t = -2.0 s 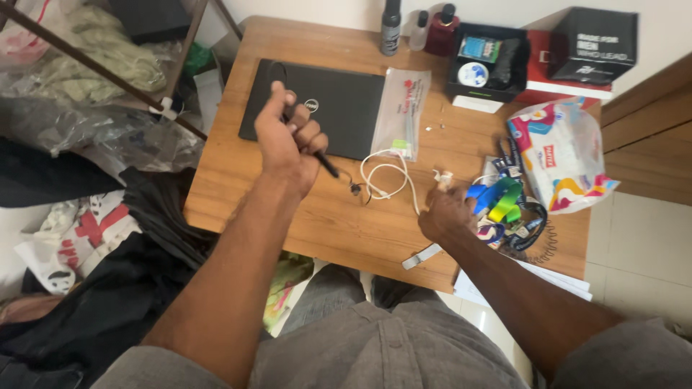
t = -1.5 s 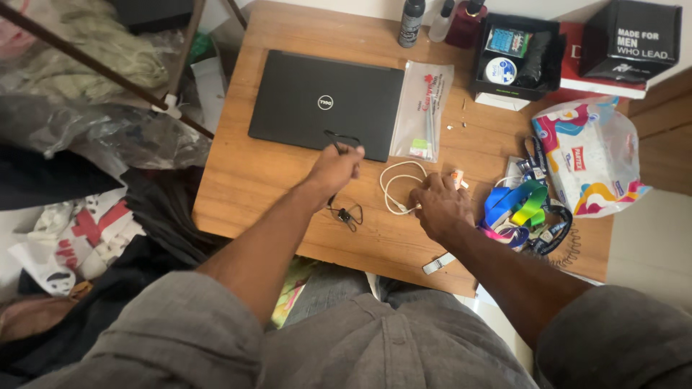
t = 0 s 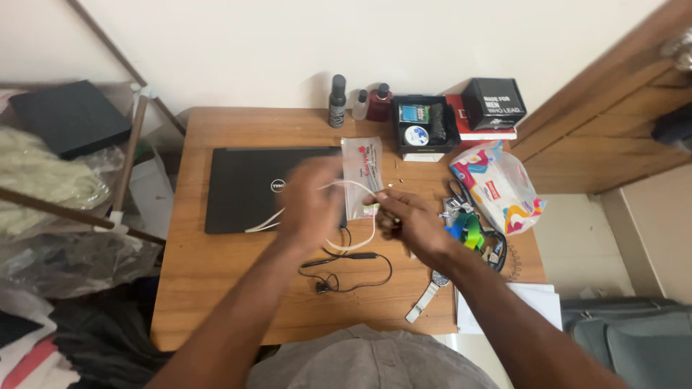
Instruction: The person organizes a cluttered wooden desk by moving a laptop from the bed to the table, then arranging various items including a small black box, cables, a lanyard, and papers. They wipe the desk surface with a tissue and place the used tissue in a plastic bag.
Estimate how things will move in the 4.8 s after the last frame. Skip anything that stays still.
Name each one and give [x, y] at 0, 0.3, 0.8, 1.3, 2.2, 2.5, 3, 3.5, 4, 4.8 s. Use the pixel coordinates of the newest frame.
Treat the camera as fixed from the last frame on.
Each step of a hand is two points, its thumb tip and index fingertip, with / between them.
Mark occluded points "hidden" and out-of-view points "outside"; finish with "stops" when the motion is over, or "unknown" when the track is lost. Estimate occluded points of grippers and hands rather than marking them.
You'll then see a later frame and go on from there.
white USB cable: [348, 211] [385, 224] [393, 207] [382, 189] [421, 174] [395, 213] [409, 190] [398, 199] [401, 200] [412, 128]
left hand: [331, 185]/[334, 166] [369, 207]/[368, 225] [377, 183]/[375, 207] [382, 174]/[378, 181] [409, 214]/[411, 231] [397, 213]/[396, 209] [401, 224]/[395, 242] [404, 190]/[404, 197] [406, 187]/[402, 189] [406, 117]/[395, 118]
right hand: [383, 193]/[371, 206] [398, 172]/[384, 166] [417, 176]/[405, 188] [417, 192]/[412, 210] [424, 173]/[408, 170] [409, 198]/[402, 219] [413, 183]/[398, 187] [413, 184]/[411, 209] [415, 178]/[409, 206] [419, 118]/[420, 109]

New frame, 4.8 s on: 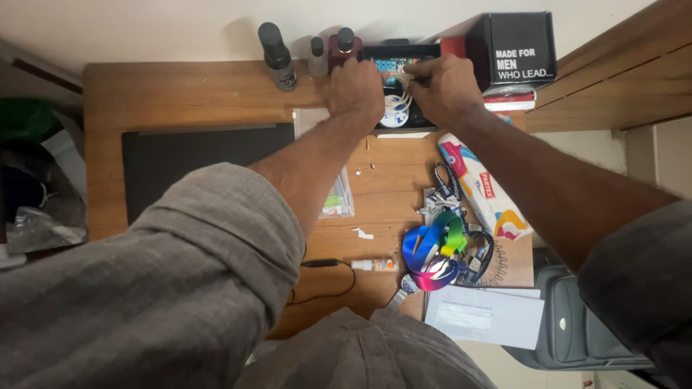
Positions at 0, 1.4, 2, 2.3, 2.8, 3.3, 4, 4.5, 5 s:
black neckband earphones: [322, 268] [322, 268] [322, 268] [322, 268] [295, 271] [306, 252] [384, 235] [326, 253] [369, 180]
white USB cable: [398, 92] [400, 79] [396, 74] stops
left hand: [388, 77]/[373, 76] [384, 94]/[380, 71] [268, 232]/[266, 219] [264, 273]/[252, 257] [269, 295]/[264, 281] [276, 308]/[273, 296] [316, 293]/[317, 302] [303, 268]/[291, 257] [342, 183]/[345, 177]
right hand: [406, 81]/[408, 64] [420, 80]/[416, 71] [372, 246]/[368, 234] [341, 290]/[338, 269] [328, 287]/[329, 267] [298, 271]/[291, 271] [405, 188]/[387, 201] [308, 312]/[344, 304] [410, 200]/[400, 198]

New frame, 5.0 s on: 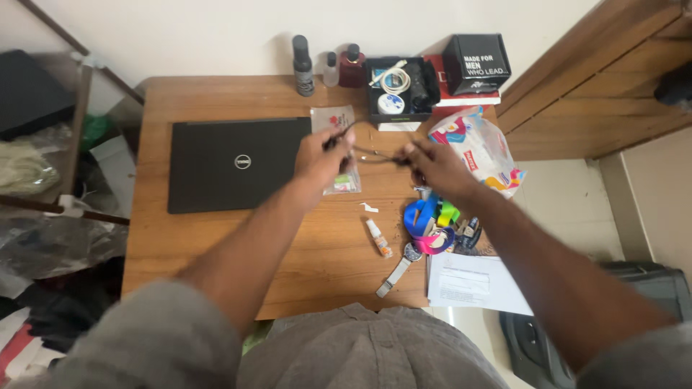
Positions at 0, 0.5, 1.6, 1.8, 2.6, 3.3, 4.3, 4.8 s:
black neckband earphones: [373, 149] [396, 96] [387, 112] stops
ID card with navy lanyard: [467, 232] [467, 232] [467, 232] [467, 232] [512, 143] [377, 200] [390, 176] [385, 214]
left hand: [353, 135]/[355, 137] [389, 90]/[382, 82] [350, 131]/[350, 134] [355, 164]/[355, 161] [454, 201]/[426, 146] [378, 163]/[369, 175] [379, 205]/[388, 208] [374, 230]/[352, 224]
right hand: [407, 145]/[399, 155] [413, 97]/[412, 86] [494, 188]/[496, 190] [472, 212]/[487, 210] [566, 87]/[542, 96] [425, 169]/[439, 153] [401, 160]/[414, 133] [383, 203]/[381, 181]

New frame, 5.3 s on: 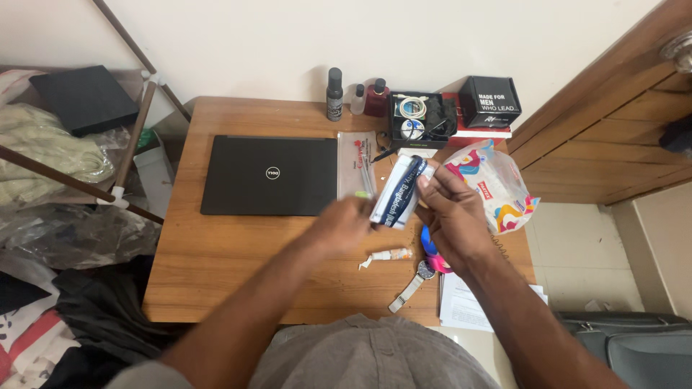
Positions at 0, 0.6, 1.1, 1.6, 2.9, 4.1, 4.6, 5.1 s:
ID card with navy lanyard: [401, 191] [397, 229] [393, 217] [409, 141] [400, 123] stops
stack of white envelopes: [476, 303] [476, 303] [476, 303] [476, 303] [491, 297] [398, 223] [331, 218] [296, 158]
left hand: [375, 205]/[378, 220] [401, 213]/[384, 206] [397, 179]/[387, 182] [411, 121]/[407, 114] [416, 224]/[407, 213] [352, 225]/[351, 214] [287, 218]/[286, 210] [205, 193]/[211, 196]
right hand: [422, 183]/[415, 167] [401, 221]/[396, 203] [400, 219]/[404, 191] [417, 137]/[422, 129] [528, 297]/[561, 308] [432, 240]/[436, 225] [372, 222]/[370, 209] [327, 175]/[327, 167]

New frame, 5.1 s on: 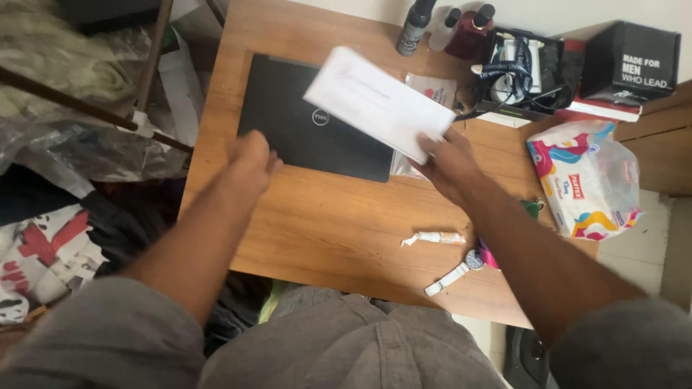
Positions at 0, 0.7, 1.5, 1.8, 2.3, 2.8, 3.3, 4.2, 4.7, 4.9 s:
stack of white envelopes: [378, 104] [393, 136] [401, 133] [392, 124] [390, 117] [412, 127] stops
black Dell laptop: [318, 118] [310, 110] [295, 83] [291, 88] [303, 85] stops
medal with multicolored ribbon: [489, 255] [489, 255] [489, 255] [489, 255] [489, 255] [489, 255] [528, 211] [469, 136] [481, 211] [523, 215]
left hand: [264, 132]/[268, 133] [269, 130]/[281, 141] [255, 108]/[264, 119] [262, 122]/[269, 139] [349, 154]/[349, 165] [362, 189]/[358, 200] [478, 252]/[485, 187] [500, 121]/[499, 111] [356, 123]/[327, 110] [500, 185]/[509, 155]
right hand: [420, 139]/[419, 127] [394, 183]/[397, 180] [391, 176]/[394, 175] [383, 168]/[381, 172] [409, 158]/[414, 165] [487, 239]/[520, 251] [544, 227]/[562, 217] [488, 251]/[478, 238] [549, 227]/[526, 236] [588, 191]/[549, 194]

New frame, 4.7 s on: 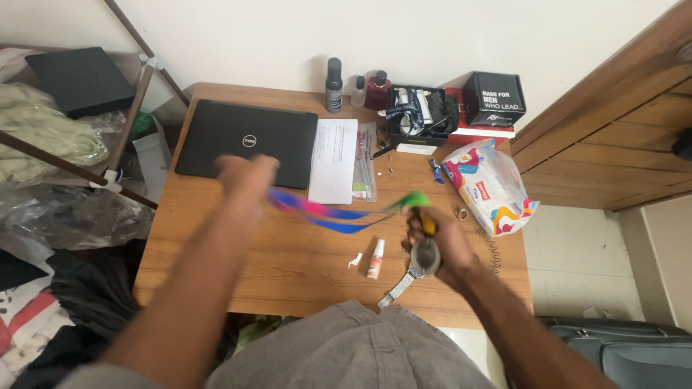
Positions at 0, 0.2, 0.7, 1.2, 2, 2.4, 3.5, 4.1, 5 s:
medal with multicolored ribbon: [395, 221] [417, 213] [425, 181] [411, 149] [408, 146] [398, 165] [398, 164] [444, 118] [430, 118]
left hand: [272, 158]/[251, 153] [368, 177]/[373, 159] [424, 196]/[417, 183] [399, 150]/[406, 136] [389, 152]/[387, 141] [381, 168]/[383, 161] [382, 156]/[389, 144] [367, 160]/[373, 160] [352, 225]/[359, 220]
right hand: [419, 207]/[405, 217] [421, 170]/[399, 177] [443, 123]/[419, 137] [439, 136]/[424, 115] [430, 95]/[409, 117] [426, 125]/[426, 166] [402, 160]/[398, 154] [443, 111]/[452, 115] [431, 235]/[447, 242]

